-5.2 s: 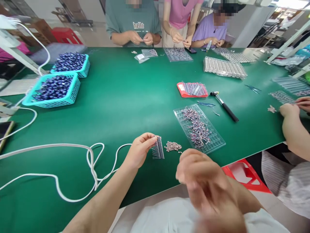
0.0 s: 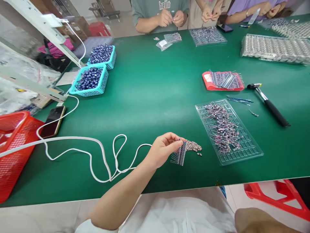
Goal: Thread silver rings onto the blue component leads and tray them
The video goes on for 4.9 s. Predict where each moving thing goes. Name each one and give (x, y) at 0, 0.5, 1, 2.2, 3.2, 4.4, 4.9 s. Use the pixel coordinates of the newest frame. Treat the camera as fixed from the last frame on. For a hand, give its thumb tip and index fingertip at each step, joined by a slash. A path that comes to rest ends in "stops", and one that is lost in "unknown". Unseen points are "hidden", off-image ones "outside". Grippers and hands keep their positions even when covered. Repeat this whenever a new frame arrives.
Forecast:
taped strip of blue components: (179, 153) (178, 154) (178, 152) (187, 161) (189, 165) (185, 156) (184, 156)
single blue leaded component: hidden hidden hidden hidden (195, 156) (229, 145) (226, 142)
left hand: (184, 142)/(179, 144) (183, 141)/(179, 143) (183, 140)/(178, 143) (195, 155)/(187, 152) (193, 157)/(192, 160) (186, 146)/(184, 147) (186, 146)/(184, 147)

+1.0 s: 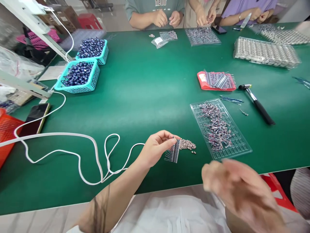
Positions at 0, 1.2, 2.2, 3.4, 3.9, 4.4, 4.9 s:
taped strip of blue components: (173, 151) (181, 160) (184, 163) (179, 155) (179, 155) (178, 153) (171, 144)
single blue leaded component: hidden hidden (189, 154) (222, 143) (219, 140) (225, 144) hidden
left hand: (178, 139)/(173, 142) (189, 153)/(182, 150) (188, 155)/(186, 159) (181, 145)/(179, 146) (181, 145)/(179, 146) (180, 143)/(178, 145) (174, 134)/(171, 136)

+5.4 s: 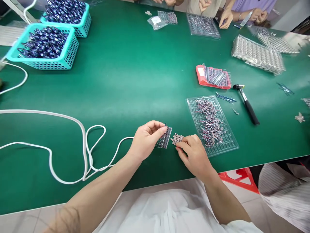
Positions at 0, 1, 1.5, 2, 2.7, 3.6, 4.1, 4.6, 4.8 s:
taped strip of blue components: (164, 137) (165, 138) (165, 138) (165, 139) (164, 138) (165, 138) (176, 151) (181, 155) (182, 156)
small silver ring: hidden hidden hidden hidden hidden (173, 143) (185, 143) stops
left hand: (168, 128)/(165, 129) (169, 129)/(165, 130) (169, 129)/(166, 131) (168, 129)/(166, 131) (168, 128)/(166, 130) (169, 128)/(166, 131) (181, 144)/(176, 145) (183, 149)/(180, 150) (184, 149)/(181, 151)

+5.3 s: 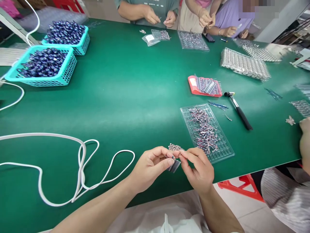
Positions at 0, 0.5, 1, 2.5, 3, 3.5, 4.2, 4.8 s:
right hand: (184, 156)/(180, 153) (183, 155)/(180, 153) (183, 157)/(180, 155) (183, 157)/(180, 157) (183, 157)/(180, 158) (182, 158)/(179, 158) (180, 162)/(179, 161) (179, 164)/(178, 161)

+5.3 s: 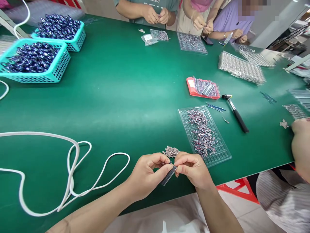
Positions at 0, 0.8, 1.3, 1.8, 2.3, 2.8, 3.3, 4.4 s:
taped strip of blue components: (169, 175) (168, 175) (172, 171) (173, 180) (171, 175) (175, 177) (180, 220) (161, 157)
single blue leaded component: hidden hidden (175, 163) (177, 173) (192, 151) (203, 143) hidden hidden
left hand: (172, 165)/(169, 171) (173, 166)/(170, 170) (175, 168)/(173, 167) (175, 173)/(173, 179) (174, 168)/(171, 170) (175, 171)/(173, 174) (182, 216)/(180, 212) (164, 147)/(161, 152)
right hand: (176, 170)/(175, 167) (175, 168)/(174, 166) (181, 167)/(179, 167) (183, 175)/(181, 176) (200, 156)/(197, 157) (208, 149)/(203, 143) (165, 161)/(160, 154) (182, 161)/(178, 160)

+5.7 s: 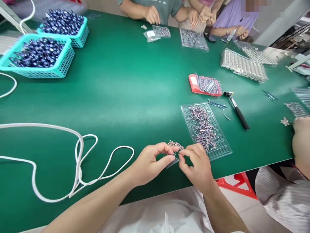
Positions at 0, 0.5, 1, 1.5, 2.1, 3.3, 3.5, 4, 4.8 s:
taped strip of blue components: (172, 162) (175, 163) (177, 164) (177, 163) (177, 163) (174, 157) stops
left hand: (174, 157)/(172, 160) (176, 157)/(173, 160) (176, 158)/(174, 160) (175, 158)/(174, 161) (176, 160)/(175, 163) (177, 151)/(172, 152) (177, 151)/(172, 153) (174, 152)/(172, 153) (173, 152)/(172, 154)

